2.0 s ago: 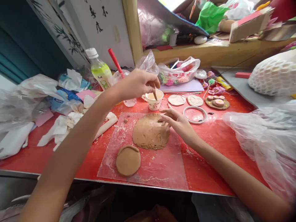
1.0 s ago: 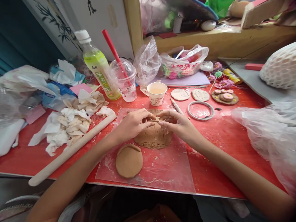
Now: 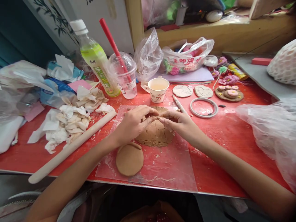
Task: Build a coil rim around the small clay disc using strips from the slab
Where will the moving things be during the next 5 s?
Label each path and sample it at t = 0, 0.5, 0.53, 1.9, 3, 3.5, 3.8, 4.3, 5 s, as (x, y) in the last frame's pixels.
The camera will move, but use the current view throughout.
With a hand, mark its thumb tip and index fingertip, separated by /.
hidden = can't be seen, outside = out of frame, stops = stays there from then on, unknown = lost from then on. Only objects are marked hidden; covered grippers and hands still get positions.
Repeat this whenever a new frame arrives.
short brown clay strip: (156, 117) (158, 116) (158, 116) (161, 117) (158, 119) (158, 119) (159, 119) (111, 161) (116, 163)
left hand: (156, 118)/(159, 116) (155, 117)/(162, 115) (155, 118)/(162, 115) (157, 118)/(156, 117) (157, 122)/(156, 119) (157, 124)/(153, 121) (158, 120)/(157, 118) (109, 154)/(108, 158) (118, 155)/(115, 163)
right hand: (160, 119)/(157, 120) (160, 118)/(157, 122) (160, 119)/(157, 123) (164, 111)/(164, 124) (160, 119)/(162, 126) (160, 118)/(162, 125) (161, 118)/(162, 125) (160, 118)/(158, 124) (161, 117)/(159, 122)

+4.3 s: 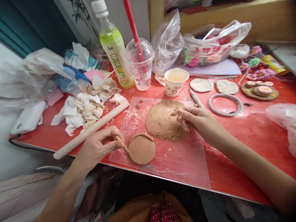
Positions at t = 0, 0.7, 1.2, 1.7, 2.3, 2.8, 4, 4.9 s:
short brown clay strip: (126, 148) (129, 151) (131, 154) (131, 153) (130, 148) (130, 150) stops
left hand: (125, 141)/(123, 145) (131, 144)/(128, 151) (134, 146)/(128, 147) (131, 149)/(128, 142) (131, 148)/(130, 139) (131, 147)/(130, 139) (123, 152)/(129, 140) (129, 141)/(130, 141)
right hand: (177, 110)/(173, 117) (179, 110)/(175, 115) (178, 110)/(180, 122) (178, 111)/(178, 121) (178, 111)/(174, 117) (177, 112)/(176, 119) (178, 112)/(174, 116) (178, 113)/(174, 117)

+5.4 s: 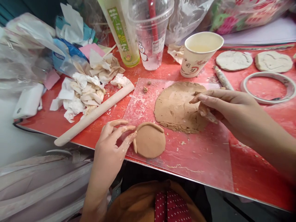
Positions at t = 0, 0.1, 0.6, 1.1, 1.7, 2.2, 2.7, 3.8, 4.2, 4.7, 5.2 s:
left hand: (135, 133)/(135, 129) (134, 132)/(135, 127) (130, 140)/(131, 131) (131, 146)/(141, 142) (133, 147)/(137, 136) (130, 156)/(133, 135) (132, 149)/(136, 133) (134, 145)/(134, 130) (134, 141)/(137, 129) (132, 149)/(134, 133) (136, 150)/(137, 133)
right hand: (201, 96)/(193, 104) (200, 96)/(194, 105) (199, 97)/(193, 106) (198, 98)/(192, 106) (199, 98)/(195, 109) (198, 98)/(195, 110) (194, 103)/(193, 114) (194, 104)/(190, 111) (194, 104)/(190, 111) (194, 104)/(191, 112) (194, 104)/(192, 113)

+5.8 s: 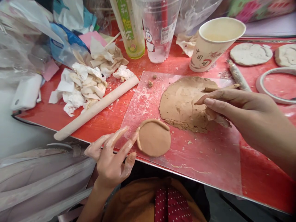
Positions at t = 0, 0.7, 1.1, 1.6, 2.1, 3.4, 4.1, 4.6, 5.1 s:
brown clay strip: hidden hidden hidden hidden hidden hidden (212, 90) (228, 88) (225, 96)
left hand: (134, 152)/(136, 135) (134, 148)/(137, 132) (132, 156)/(138, 140) (136, 161)/(140, 144) (135, 159)/(140, 140) (139, 161)/(145, 138) (210, 85)/(208, 80) (233, 80)/(228, 77) (232, 89)/(220, 89)
right hand: (205, 100)/(202, 112) (205, 101)/(199, 109) (204, 104)/(198, 108) (206, 102)/(200, 109) (205, 104)/(198, 108) (216, 93)/(210, 103) (221, 89)/(227, 86) (231, 83)/(231, 85) (226, 92)/(216, 99)

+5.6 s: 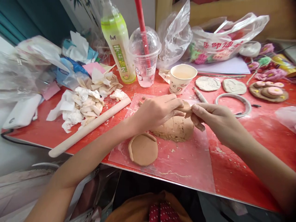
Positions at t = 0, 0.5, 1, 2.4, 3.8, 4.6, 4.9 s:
brown clay strip: (186, 110) (188, 105) (184, 104) (171, 108) (172, 110) (171, 107) (170, 102)
left hand: (182, 113)/(179, 109) (180, 103)/(174, 106) (176, 102)/(183, 97) (182, 99)/(187, 103) (183, 104)/(179, 103) (177, 103)/(179, 99) (174, 99)/(179, 92)
right hand: (192, 106)/(191, 120) (198, 99)/(192, 114) (192, 106)/(188, 108) (203, 95)/(197, 100) (199, 100)/(197, 105) (197, 102)/(192, 105) (197, 102)/(193, 105)

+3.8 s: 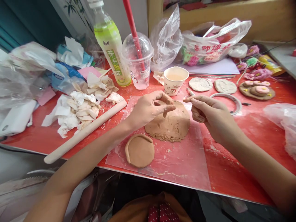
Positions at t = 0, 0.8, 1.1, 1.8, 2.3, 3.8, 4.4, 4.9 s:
brown clay strip: (166, 111) (164, 108) (164, 104) (167, 103) (165, 101) (182, 107) (178, 104) (174, 102)
left hand: (176, 106)/(172, 105) (171, 105)/(172, 100) (167, 101)/(172, 94) (170, 102)/(171, 97) (165, 99)/(173, 92) (176, 105)/(177, 103) (174, 102)/(177, 103) (172, 102)/(175, 99)
right hand: (191, 101)/(190, 106) (190, 103)/(185, 105) (190, 103)/(186, 106) (188, 104)/(185, 109) (187, 104)/(187, 112) (181, 112)/(175, 112) (184, 107)/(180, 111) (185, 107)/(180, 107)

